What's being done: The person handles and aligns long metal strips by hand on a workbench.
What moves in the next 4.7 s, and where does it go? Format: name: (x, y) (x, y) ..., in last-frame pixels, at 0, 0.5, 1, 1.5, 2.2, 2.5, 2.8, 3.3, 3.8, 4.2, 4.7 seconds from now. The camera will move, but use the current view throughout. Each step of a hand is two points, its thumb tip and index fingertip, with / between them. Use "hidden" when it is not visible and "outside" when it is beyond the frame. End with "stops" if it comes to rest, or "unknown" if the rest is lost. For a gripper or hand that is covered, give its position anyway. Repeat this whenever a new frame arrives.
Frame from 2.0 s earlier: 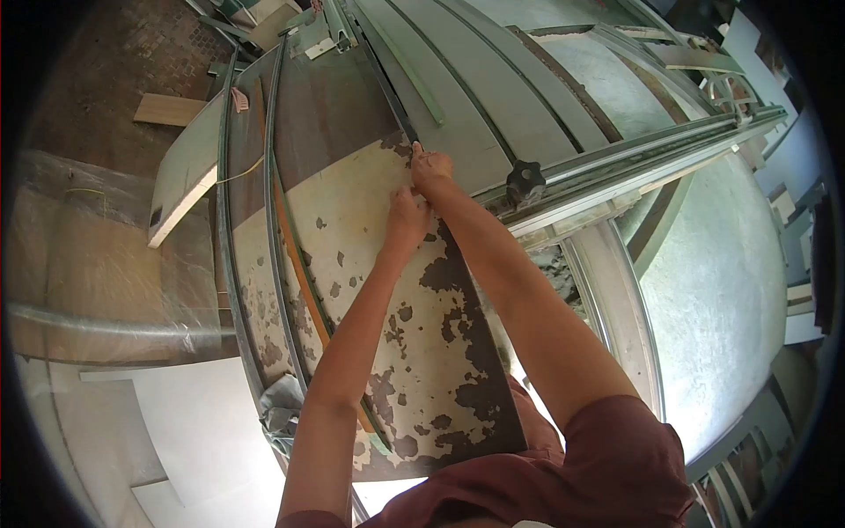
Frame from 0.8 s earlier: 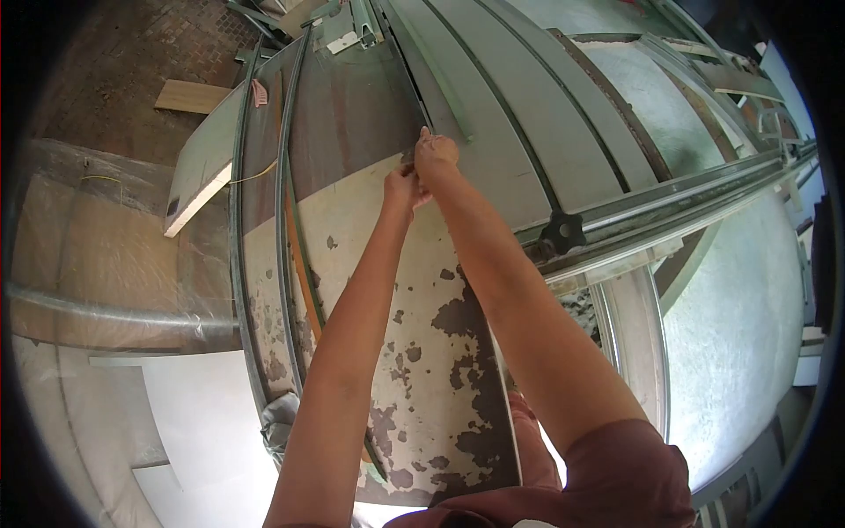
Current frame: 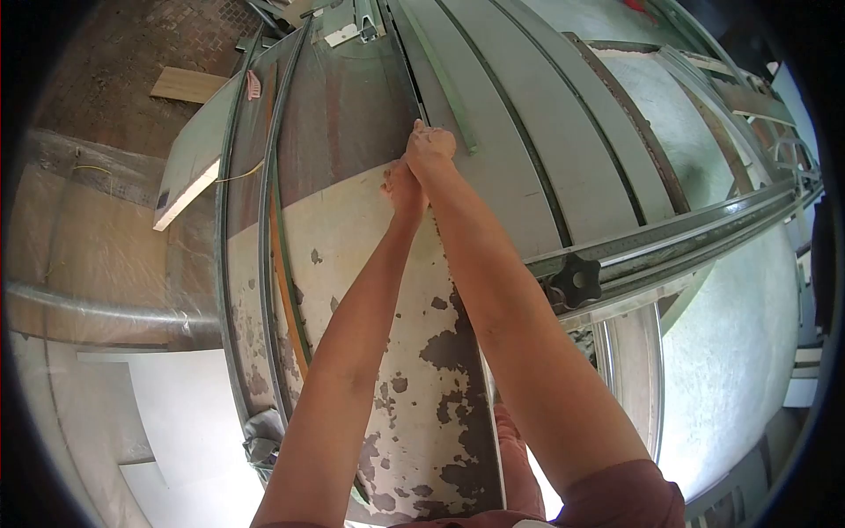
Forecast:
long dark grey metal strip: (403, 66) (404, 60) (401, 60) (397, 42) (394, 38) (382, 15) (387, 62) (314, 312) outside outside (236, 458)
left hand: (426, 171)/(412, 162) (431, 145)/(405, 127) (424, 137)/(400, 117) (413, 117)/(396, 102) (383, 164)/(372, 156) (367, 185)/(361, 184) (357, 164)/(381, 178) (329, 461)/(327, 460) outside outside outside
right hand: (417, 142)/(422, 132) (408, 137)/(419, 109) (408, 120)/(414, 91) (402, 100)/(410, 80) (400, 79)/(404, 73) (395, 56)/(400, 53) (400, 167)/(433, 177) outside/(445, 500) outside/(310, 489) outside (229, 483)/(243, 449)

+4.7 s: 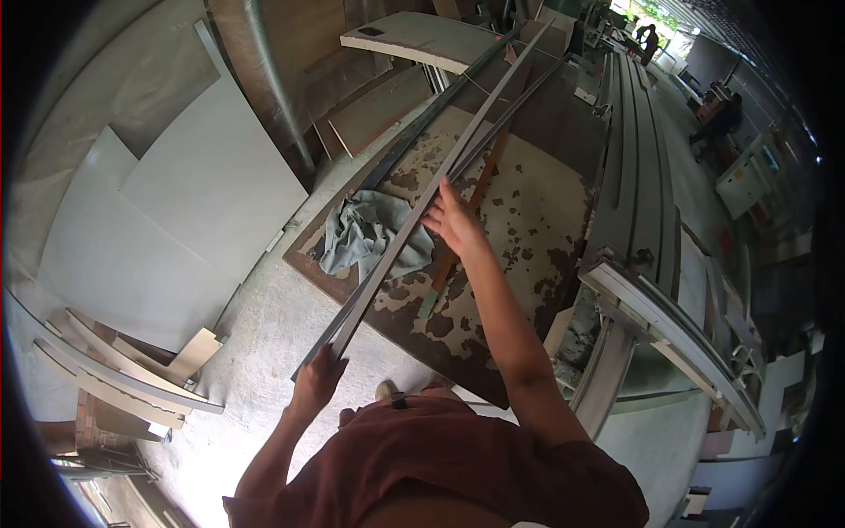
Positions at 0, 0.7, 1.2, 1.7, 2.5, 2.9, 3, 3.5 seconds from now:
long dark grey metal strip: (438, 182) (415, 168) (429, 174) (433, 168) (417, 181) stops
long dark grey metal strip: (445, 183) (445, 183) (445, 183) (445, 183) (445, 183) (474, 200) (457, 225) (491, 284)
left hand: (344, 361)/(332, 351) (347, 264)/(342, 250) (371, 282)/(366, 267) (369, 283)/(365, 267) (377, 278)/(370, 265) (410, 289)/(401, 294) (420, 293)/(415, 301) (472, 351)/(468, 356)
right hand: (445, 182)/(438, 186) (747, 399)/(705, 417) (740, 447)/(689, 463) (738, 450)/(681, 464) (499, 266)/(473, 277) (397, 339)/(387, 334) (390, 364)/(379, 353) (420, 420)/(414, 414)

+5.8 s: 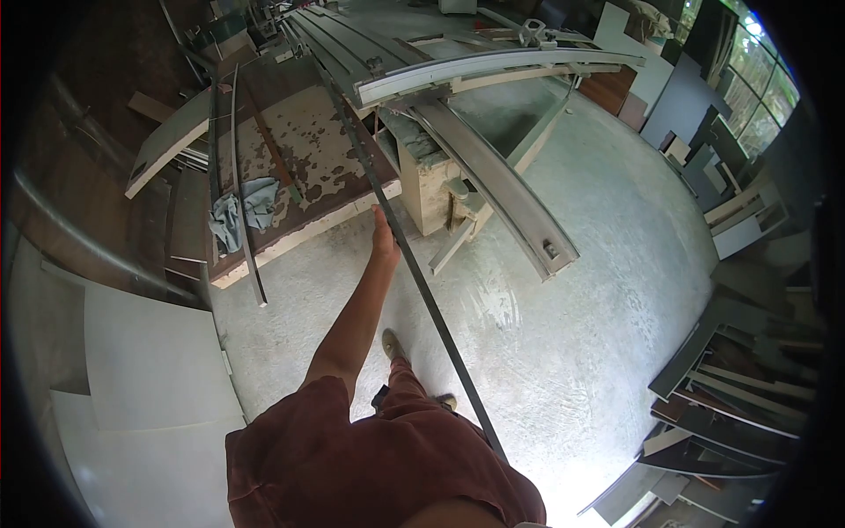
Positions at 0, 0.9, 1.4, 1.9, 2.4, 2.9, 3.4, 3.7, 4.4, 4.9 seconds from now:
long dark grey metal strip: (396, 231) (387, 167) (363, 119) (347, 104) (352, 94) (372, 69) (375, 81) (378, 83) (373, 79) (360, 73)
left hand: (374, 205)/(392, 206) (379, 159)/(380, 169) (367, 124)/(362, 138) (354, 107)/(347, 123) (357, 90)/(344, 108) (358, 115)/(345, 123) (405, 165)/(388, 162) (406, 155)/(392, 152) (393, 136)/(382, 136) (372, 111)/(361, 114)
right hand: outside (516, 497)/(525, 491) (499, 433)/(507, 430) (476, 376)/(478, 372) (481, 335)/(486, 335) (480, 283)/(483, 279) (485, 292)/(490, 303) (483, 288)/(488, 294) (459, 245)/(471, 253) (421, 195)/(435, 210)

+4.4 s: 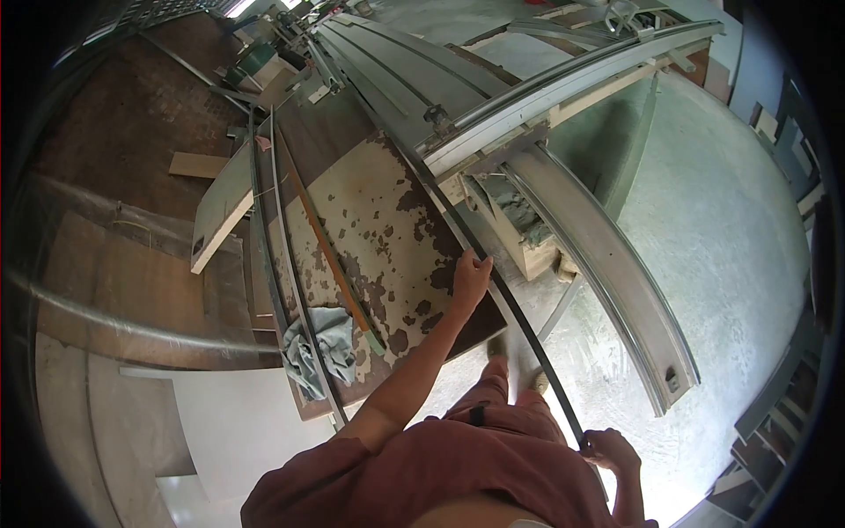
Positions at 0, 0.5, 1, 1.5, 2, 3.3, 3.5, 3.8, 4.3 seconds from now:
long dark grey metal strip: (445, 207) (422, 183) (416, 178) (406, 186) (409, 184) (399, 172) (391, 163) (377, 155) (376, 145)
left hand: (490, 259)/(474, 251) (453, 213)/(437, 210) (446, 234)/(422, 229) (470, 260)/(443, 250) (459, 256)/(438, 246) (432, 218)/(413, 210) (426, 210)/(406, 203) (415, 196)/(399, 193) (415, 185)/(400, 181)
right hand: (572, 455)/(585, 450) (536, 403)/(552, 406) (519, 359)/(533, 369) (481, 319)/(492, 337) (502, 341)/(507, 341) (463, 317)/(472, 311) (451, 302)/(461, 295) (438, 287)/(451, 281) (433, 261)/(446, 256)

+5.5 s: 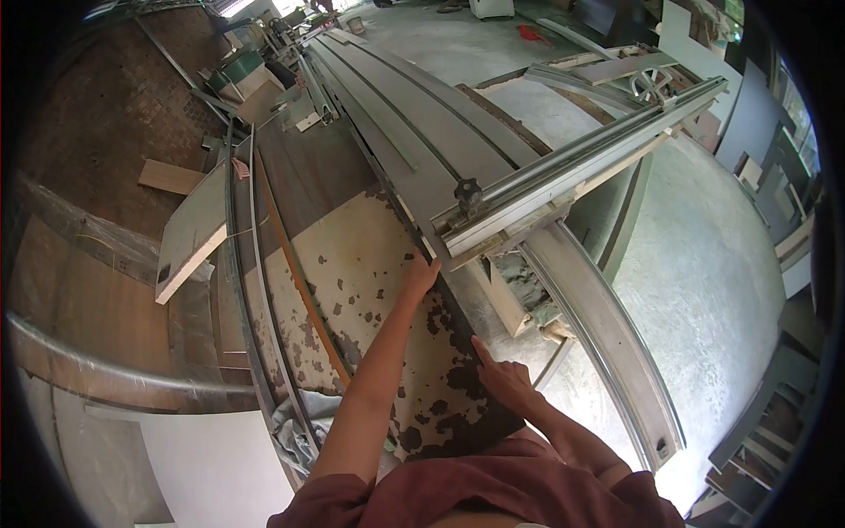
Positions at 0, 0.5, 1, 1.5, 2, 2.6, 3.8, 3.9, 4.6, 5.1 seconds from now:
long dark grey metal strip: (400, 211) (402, 215) (406, 211) (398, 205) (396, 199) (392, 197) (388, 187) (388, 184) (385, 180) (380, 175)
left hand: (441, 259)/(415, 252) (443, 267)/(412, 256) (455, 271)/(423, 249) (448, 270)/(416, 244) (443, 266)/(416, 238) (439, 264)/(414, 235) (435, 254)/(408, 224) (434, 252)/(406, 224) (427, 244)/(396, 232) (423, 245)/(397, 235)
right hand: (482, 371)/(480, 338) (488, 363)/(484, 331) (483, 348)/(478, 317) (473, 344)/(469, 311) (468, 337)/(465, 304) (466, 332)/(461, 301) (461, 322)/(451, 288) (459, 319)/(449, 286) (447, 301)/(436, 271) (436, 290)/(431, 259)

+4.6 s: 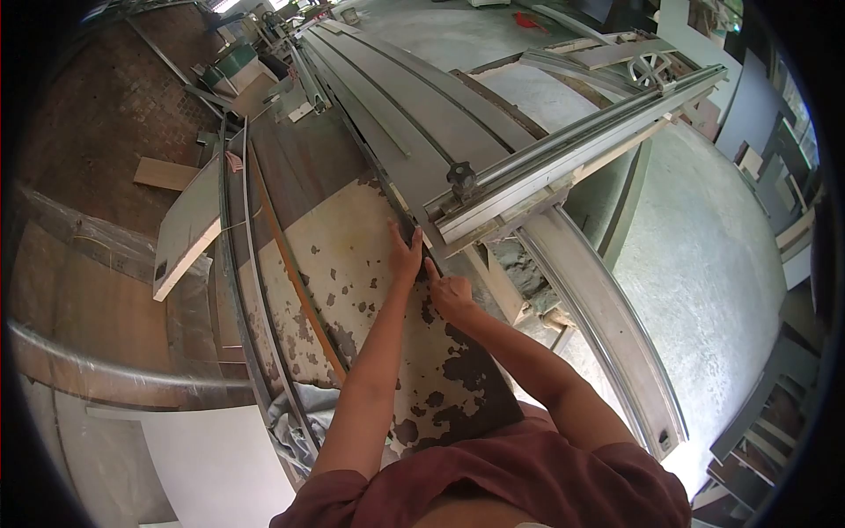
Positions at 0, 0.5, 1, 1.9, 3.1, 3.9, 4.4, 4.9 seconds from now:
long dark grey metal strip: (375, 166) (371, 160) (367, 157) (359, 152) (358, 148) (359, 140) stops
left hand: (420, 230)/(388, 219) (415, 232)/(389, 222) (409, 232)/(387, 223) (399, 234)/(382, 228) stops
right hand: (441, 290)/(430, 258) (430, 278)/(424, 246) (421, 266)/(420, 238) (416, 259)/(415, 230) (409, 243)/(412, 211) (407, 241)/(411, 205) (405, 245)/(408, 199) (406, 244)/(407, 199)

